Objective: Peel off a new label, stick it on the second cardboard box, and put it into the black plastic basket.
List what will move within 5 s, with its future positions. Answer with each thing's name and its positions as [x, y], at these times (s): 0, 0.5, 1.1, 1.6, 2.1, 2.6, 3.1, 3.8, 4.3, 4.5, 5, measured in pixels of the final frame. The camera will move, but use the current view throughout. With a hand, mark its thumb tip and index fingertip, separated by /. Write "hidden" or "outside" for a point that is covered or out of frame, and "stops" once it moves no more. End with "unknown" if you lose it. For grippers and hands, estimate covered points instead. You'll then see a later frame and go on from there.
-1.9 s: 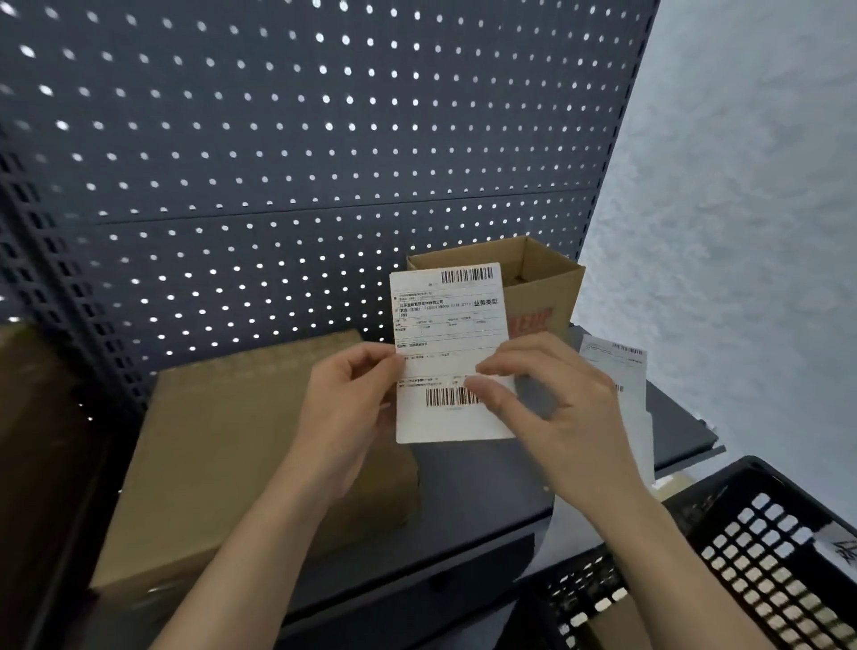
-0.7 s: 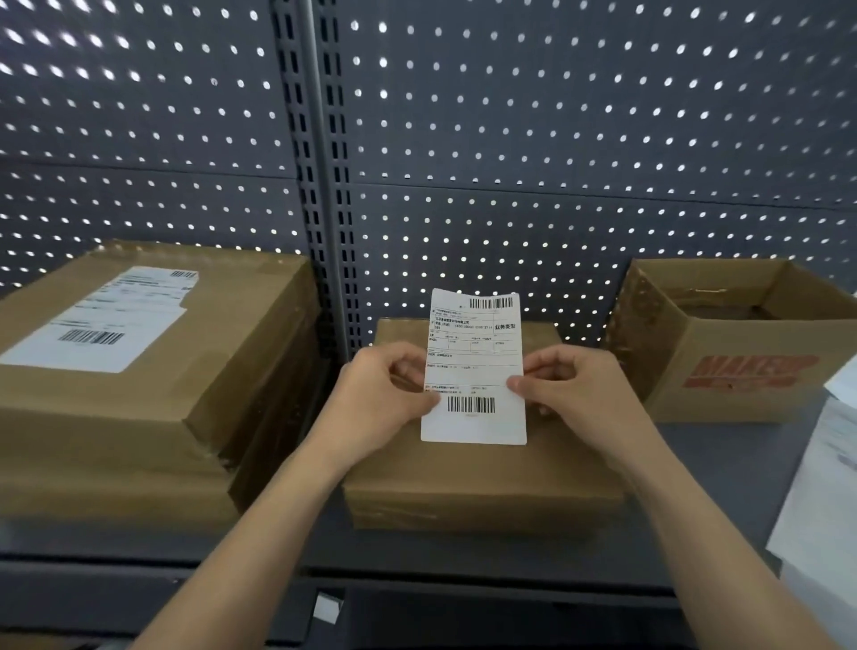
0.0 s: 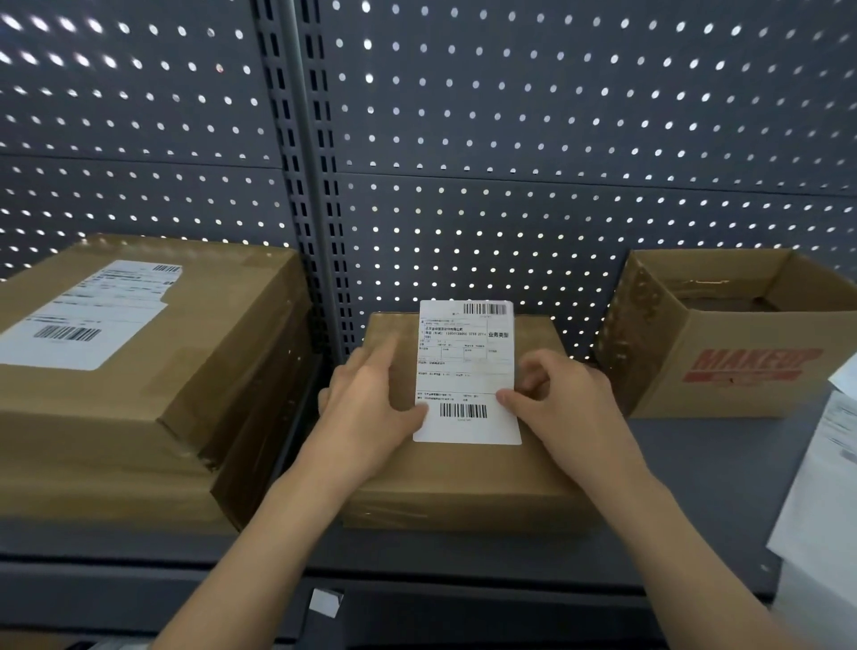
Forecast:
new white shipping label: [466, 371] [466, 385] [465, 394] [465, 392] [461, 390] [465, 393] [464, 387] [465, 386] [487, 409] [539, 457] outside
flat brown cardboard box: [466, 426] [466, 426] [466, 426] [466, 426] [466, 426] [466, 426] [466, 426] [471, 415] [477, 434] [528, 483] outside
left hand: [428, 402]/[409, 330] [460, 399]/[432, 322] [450, 331]/[420, 311] [416, 321]/[426, 306] [456, 361]/[447, 320] [449, 372]/[439, 332] [445, 374]/[429, 330] [425, 400]/[392, 352] [434, 414]/[407, 337] [473, 453]/[462, 360] outside
right hand: [499, 391]/[515, 368] [473, 407]/[505, 318] [473, 331]/[506, 321] [511, 317]/[510, 315] [463, 366]/[460, 327] [479, 373]/[482, 338] [484, 371]/[488, 333] [518, 400]/[544, 357] [542, 442]/[595, 392] [602, 520]/[679, 465] outside

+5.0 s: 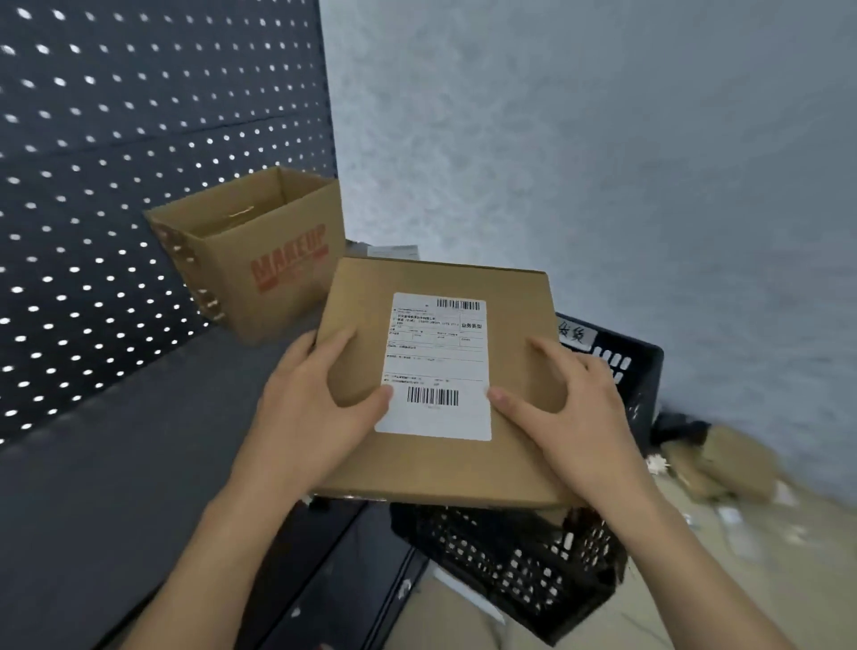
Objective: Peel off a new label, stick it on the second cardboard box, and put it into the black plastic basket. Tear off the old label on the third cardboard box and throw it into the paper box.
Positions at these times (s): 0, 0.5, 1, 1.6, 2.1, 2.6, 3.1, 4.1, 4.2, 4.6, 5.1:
new white shipping label: [437, 365] [574, 347] [563, 378] [530, 413] [529, 419] [526, 419] [526, 419] hidden hidden hidden hidden
flat brown cardboard box: [439, 382] [572, 362] [563, 393] [529, 426] [528, 436] [526, 437] [526, 437] hidden hidden hidden hidden
left hand: [389, 383]/[353, 316] [540, 351]/[515, 305] [547, 384]/[524, 343] [514, 418]/[497, 381] [513, 427]/[496, 391] [510, 411]/[505, 391] [531, 343]/[523, 331] outside outside unknown
right hand: [496, 386]/[534, 327] [615, 369]/[650, 336] [593, 399]/[630, 381] [556, 430]/[583, 414] [551, 434]/[579, 418] [556, 422]/[583, 412] [567, 353]/[576, 338] outside outside outside outside

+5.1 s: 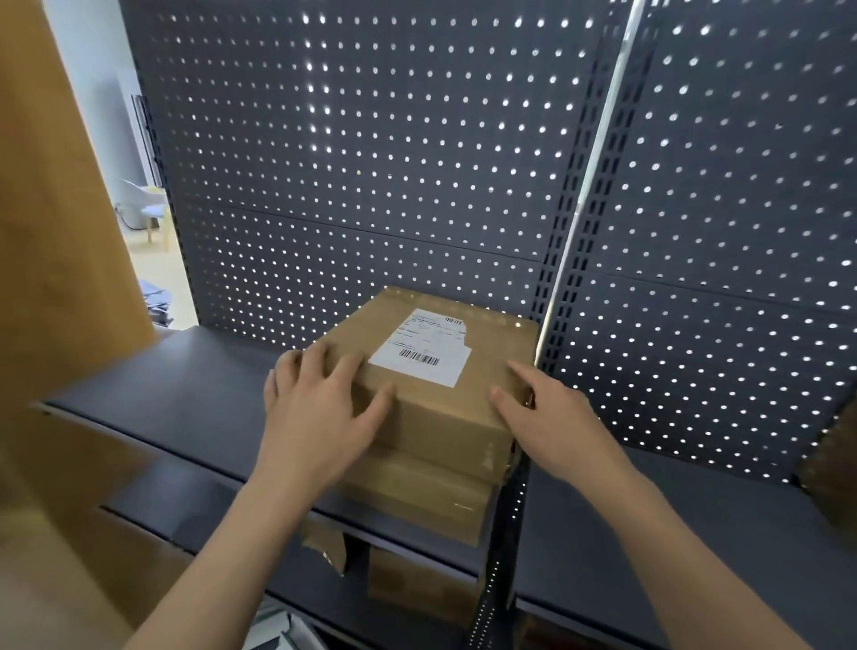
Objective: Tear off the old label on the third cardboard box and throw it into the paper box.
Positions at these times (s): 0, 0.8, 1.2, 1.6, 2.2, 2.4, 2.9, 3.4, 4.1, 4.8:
taped brown cardboard box with old label: [418, 375] [483, 392] [625, 428] [717, 484] [716, 502] [727, 510] stops
strip of old white shipping label: [446, 352] [512, 370] [663, 408] [766, 472] [775, 495] [792, 507] stops
left hand: [389, 384]/[364, 359] [442, 386]/[411, 352] [586, 424]/[540, 383] [681, 490]/[627, 444] [676, 471]/[633, 429] [676, 457]/[645, 415] [689, 458]/[648, 423] [690, 451]/[655, 423] stops
right hand: [497, 383]/[509, 353] [566, 395]/[587, 363] [723, 436]/[728, 400] [822, 501]/[815, 452] [785, 474]/[780, 438] [737, 449]/[724, 412] [736, 446]/[731, 439] [729, 438]/[715, 435] [727, 447]/[706, 436] [729, 476]/[711, 455]

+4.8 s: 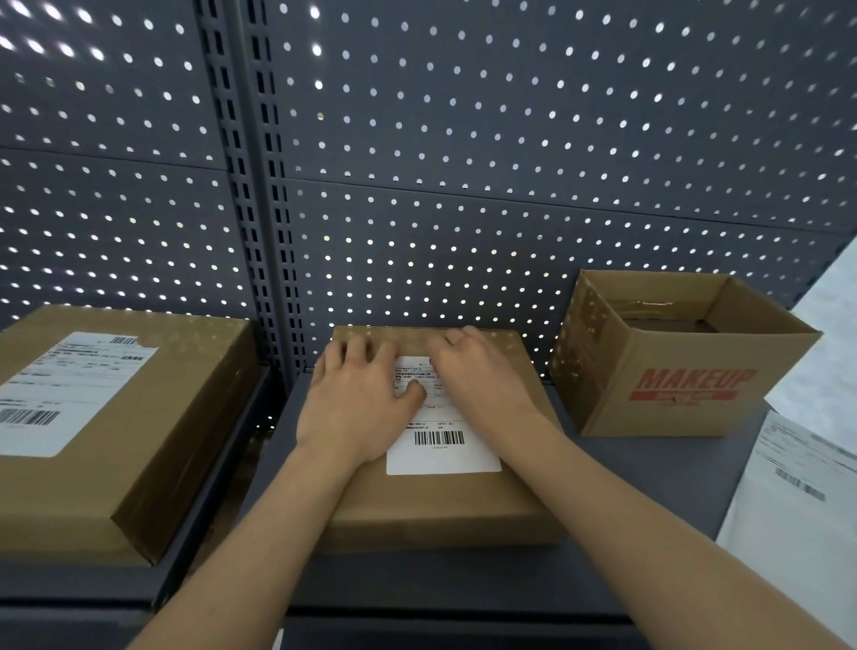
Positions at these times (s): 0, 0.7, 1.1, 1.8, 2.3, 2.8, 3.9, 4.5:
right hand: [469, 391]/[451, 374] [472, 355]/[456, 352] [458, 357]/[445, 354] [460, 353]/[453, 354] [462, 357]/[441, 348] [454, 357]/[448, 354] [455, 359]/[445, 345] [476, 354]/[469, 364]

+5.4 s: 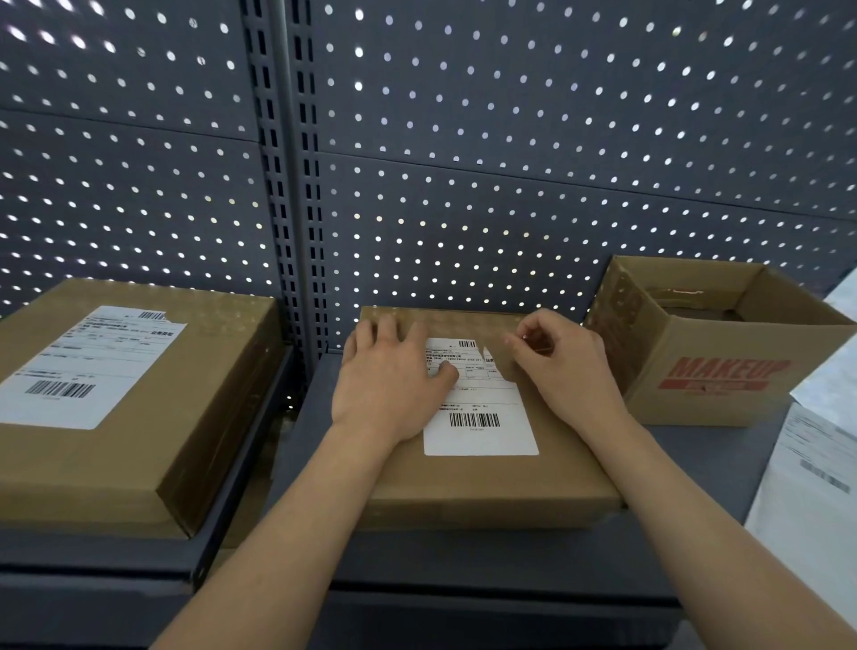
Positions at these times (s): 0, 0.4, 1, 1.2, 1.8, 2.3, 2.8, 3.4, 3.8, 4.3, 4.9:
right hand: [505, 336]/[520, 346] [493, 344]/[486, 342] [498, 354]/[483, 351] [479, 348]/[497, 351] [508, 334]/[492, 324] [485, 344]/[475, 345] [496, 348]/[474, 347] [487, 343]/[479, 345] [493, 347]/[489, 352] [495, 358]/[489, 313] [495, 354]/[494, 360]

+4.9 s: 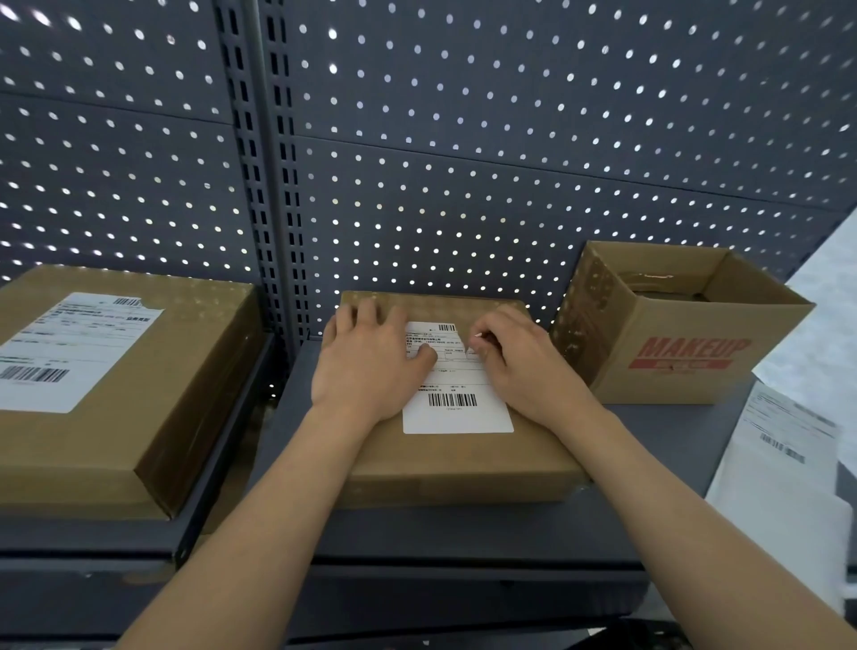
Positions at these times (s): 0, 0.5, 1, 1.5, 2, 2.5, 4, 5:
strip of old white shipping label: [487, 387] [487, 385] [489, 384] [487, 383] [490, 386] [494, 388] [521, 369] [473, 318]
left hand: [426, 343]/[402, 318] [426, 343]/[404, 317] [428, 342]/[405, 316] [427, 343]/[406, 315] [429, 342]/[405, 315] [429, 344]/[405, 315] [422, 339]/[408, 310] [396, 346]/[384, 329]
right hand: [473, 336]/[471, 342] [463, 346]/[460, 336] [473, 343]/[470, 351] [471, 357]/[464, 306] [482, 353]/[479, 359] [507, 349]/[489, 354] [502, 335]/[493, 337] [492, 291]/[463, 278]

